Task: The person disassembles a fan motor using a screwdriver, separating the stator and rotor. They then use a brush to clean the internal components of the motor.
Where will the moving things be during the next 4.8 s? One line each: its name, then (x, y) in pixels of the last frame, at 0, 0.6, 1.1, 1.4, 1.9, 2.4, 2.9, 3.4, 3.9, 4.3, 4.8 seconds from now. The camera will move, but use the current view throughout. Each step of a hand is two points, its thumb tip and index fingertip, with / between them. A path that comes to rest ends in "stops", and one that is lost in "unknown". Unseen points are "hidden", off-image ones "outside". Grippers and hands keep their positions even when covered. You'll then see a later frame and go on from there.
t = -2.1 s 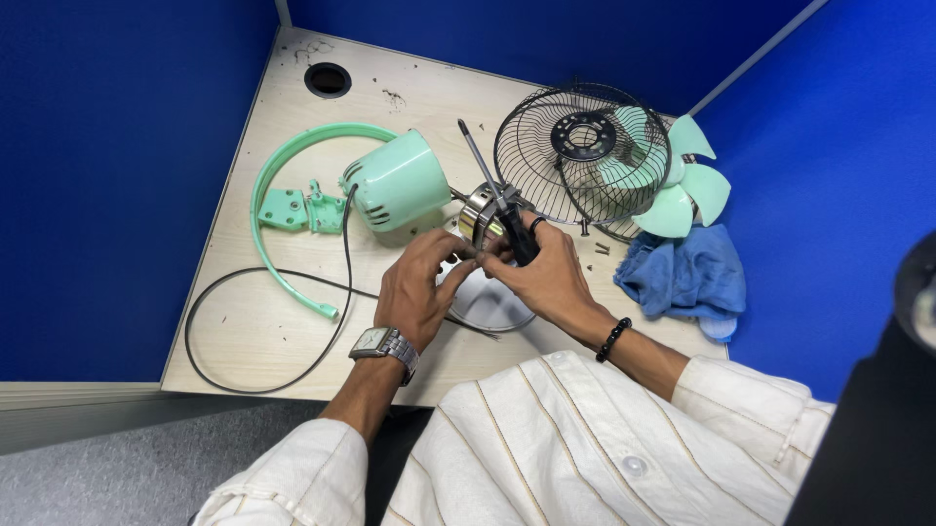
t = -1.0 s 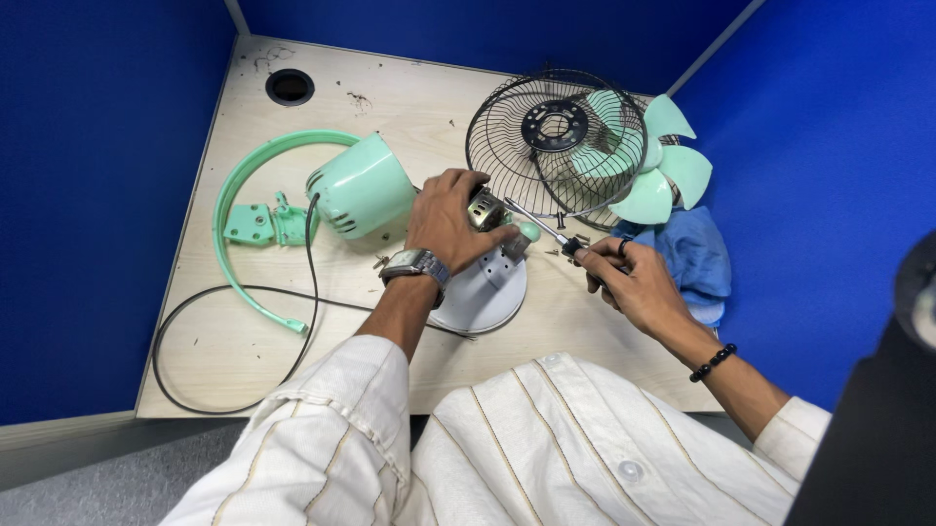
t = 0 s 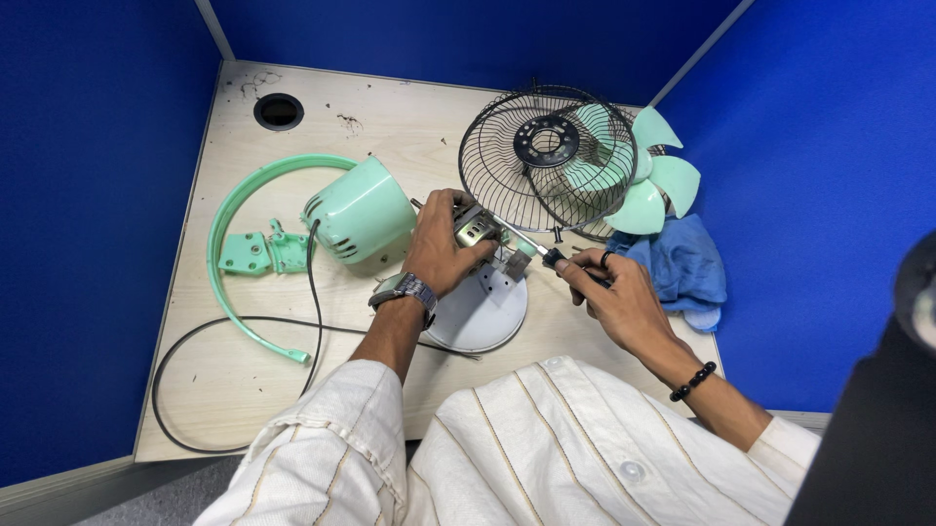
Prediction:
black-handled screwdriver: (550, 256) (548, 260) (549, 259) (549, 260) (547, 262) (547, 261) (545, 260) (538, 266) (535, 271) (529, 271) (536, 258)
right hand: (562, 267)/(563, 279) (561, 268)/(564, 283) (560, 268)/(564, 284) (559, 269)/(562, 284) (557, 273)/(561, 282) (557, 272)/(560, 283) (562, 272)/(559, 272) (548, 271)/(546, 303) (551, 264)/(546, 293) (535, 264)/(542, 306) (533, 272)/(555, 270)

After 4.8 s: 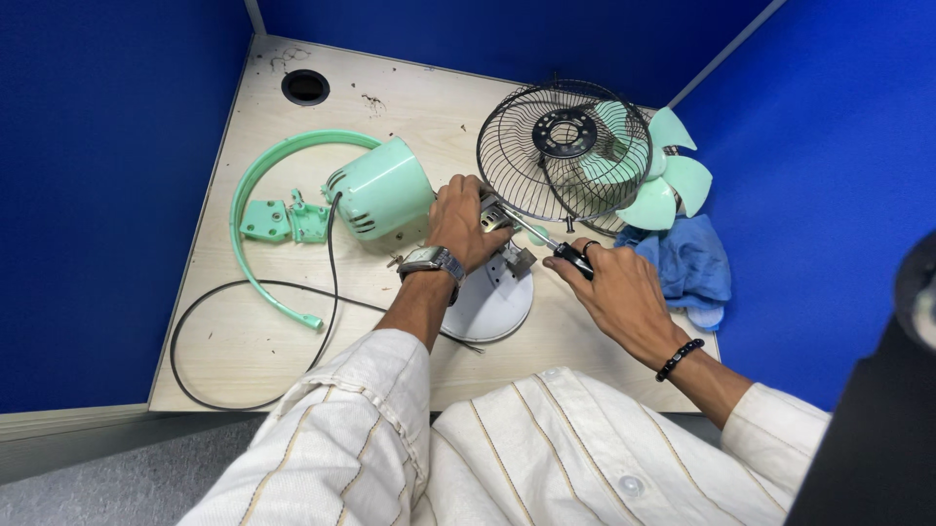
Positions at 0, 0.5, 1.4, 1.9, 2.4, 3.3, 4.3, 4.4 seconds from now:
black-handled screwdriver: (559, 248) (556, 260) (564, 245) (569, 248) (569, 246) (574, 248) (534, 264) (518, 269)
left hand: (509, 238)/(483, 194) (510, 239)/(487, 191) (510, 237)/(487, 191) (513, 239)/(491, 187) (516, 237)/(489, 192) (487, 184)/(473, 172) (443, 194)/(439, 195) (423, 227)/(419, 222)
right hand: (556, 264)/(577, 263) (575, 258)/(547, 276) (574, 251)/(576, 269) (576, 256)/(578, 252) (578, 257)/(579, 248) (579, 265)/(583, 252) (540, 281)/(541, 268) (524, 283)/(524, 266)

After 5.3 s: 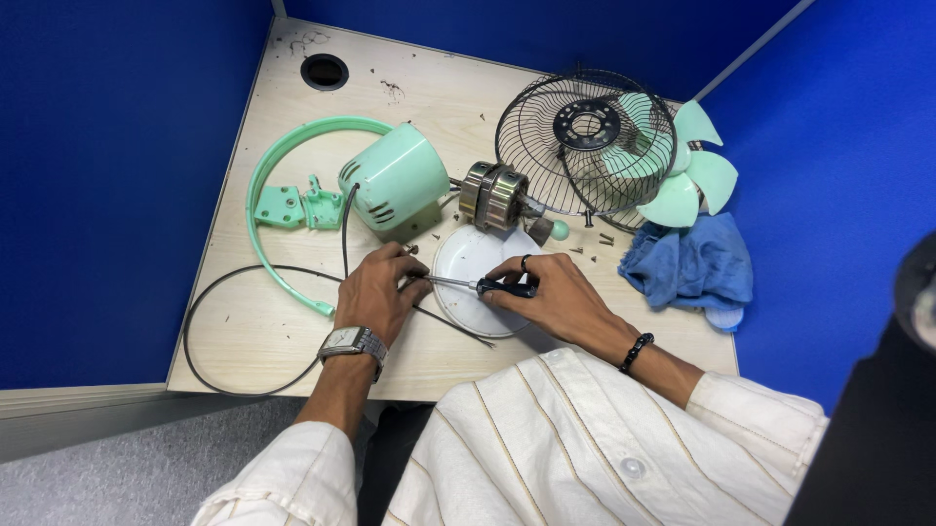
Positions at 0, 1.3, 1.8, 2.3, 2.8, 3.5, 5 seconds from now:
black-handled screwdriver: (481, 285) (573, 241) (571, 212) (576, 235) (556, 211) (589, 158) (553, 101)
metal fan motor: (493, 196) (497, 155) (494, 244) (512, 274) (491, 264) (507, 203) (421, 179)
mint green motor housing: (393, 177) (383, 186) (393, 214) (434, 225) (423, 196) stops
white round fan base: (483, 275) (506, 266) (493, 207) (547, 239) stops
left hand: (428, 291)/(421, 273) (515, 176)/(489, 124) (504, 272)/(487, 207) (525, 308)/(504, 223) (483, 332)/(476, 207) (467, 226)/(407, 79) (470, 208)/(391, 142)
right hand: (487, 297)/(494, 279) (515, 293)/(555, 280) (536, 239)/(553, 247) (543, 251)/(537, 259) (499, 295)/(535, 244) (542, 192)/(556, 183) (509, 142)/(525, 151)

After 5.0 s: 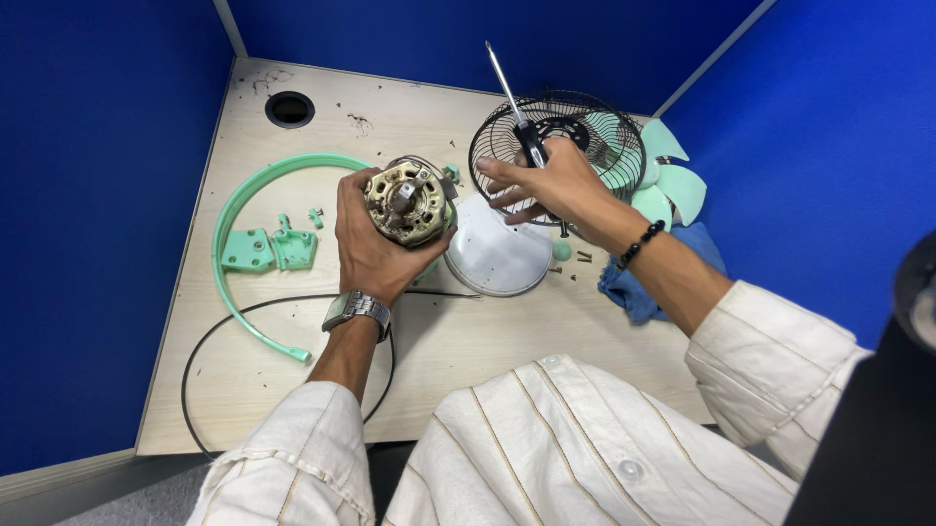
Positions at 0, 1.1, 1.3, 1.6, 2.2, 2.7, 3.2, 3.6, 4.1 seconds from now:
black-handled screwdriver: (524, 127) (585, 213) (591, 210) (499, 227) (486, 185) (554, 211) (573, 292) (564, 308) (549, 309)
metal fan motor: (408, 203) (478, 197) (460, 163) (417, 146) (412, 233) (422, 261) (450, 270) (454, 287) (452, 290)
mint green motor housing: (405, 207) (405, 207) (405, 207) (405, 207) (389, 184) (397, 195) stops
left hand: (455, 227)/(379, 171) (492, 238)/(461, 149) (498, 191)/(449, 148) (437, 134)/(447, 139) (449, 272)/(411, 207) (456, 293)/(416, 238) (455, 323)/(428, 221) (461, 310)/(458, 250) (472, 334)/(445, 258)
right hand: (487, 165)/(502, 173) (608, 224)/(596, 245) (600, 217)/(599, 251) (455, 260)/(462, 262) (456, 212)/(463, 209) (517, 241)/(522, 235) (571, 313)/(581, 330) (571, 322)/(570, 312) (560, 323)/(555, 307)

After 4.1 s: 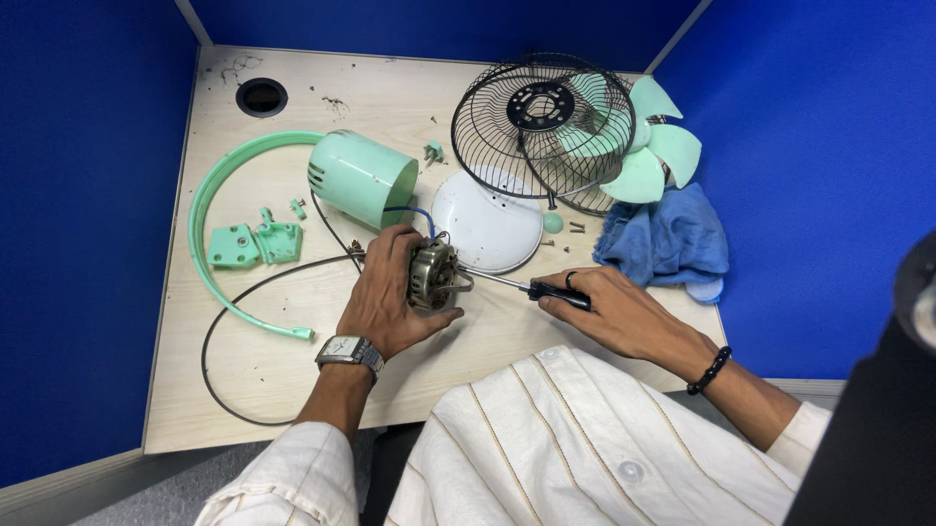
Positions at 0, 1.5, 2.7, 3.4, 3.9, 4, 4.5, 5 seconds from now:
black-handled screwdriver: (532, 288) (534, 292) (514, 280) (513, 285) (514, 273) stops
left hand: (456, 320)/(419, 243) (435, 329)/(408, 236) (455, 286)/(407, 239) (455, 284)/(414, 240) stops
right hand: (544, 302)/(539, 284) (545, 306)/(543, 296) (528, 295)/(523, 280) (535, 285)/(523, 308) (525, 287)/(522, 274) (522, 284)/(520, 258) (525, 273)/(512, 302) (525, 285)/(523, 279)

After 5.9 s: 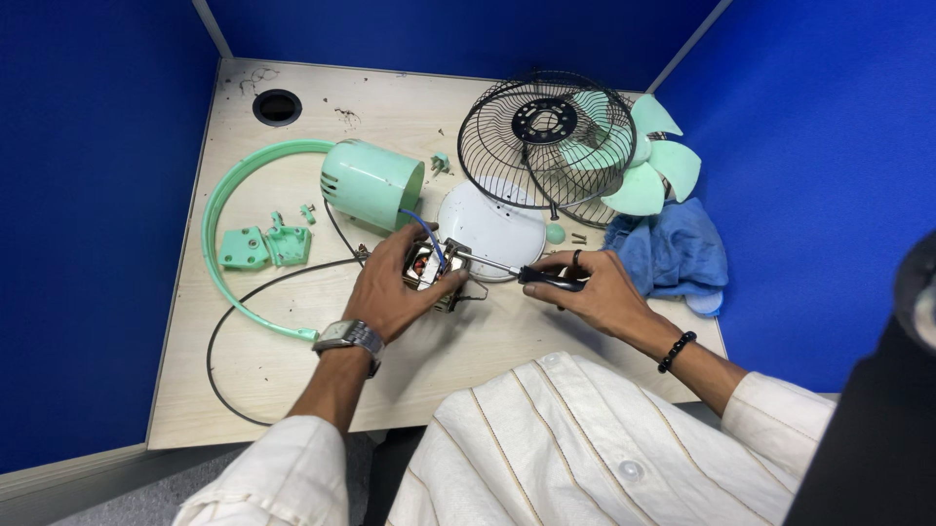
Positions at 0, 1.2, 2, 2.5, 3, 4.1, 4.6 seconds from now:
black-handled screwdriver: (522, 273) (530, 269) (529, 272) (525, 271) (527, 270) (555, 278) (502, 254)
small motor screw: hidden hidden hidden hidden hidden (476, 260) (418, 237)
left hand: (467, 279)/(417, 225) (427, 265)/(425, 240) (424, 243)/(420, 237) (434, 236)/(420, 246) (423, 233)/(415, 239) (376, 273)/(366, 277) (353, 265)/(345, 269)
right hand: (530, 292)/(533, 274) (543, 280)/(542, 274) (537, 293)/(534, 268) (543, 285)/(536, 270) (542, 286)/(535, 270) (568, 291)/(563, 278) (521, 270)/(515, 256)

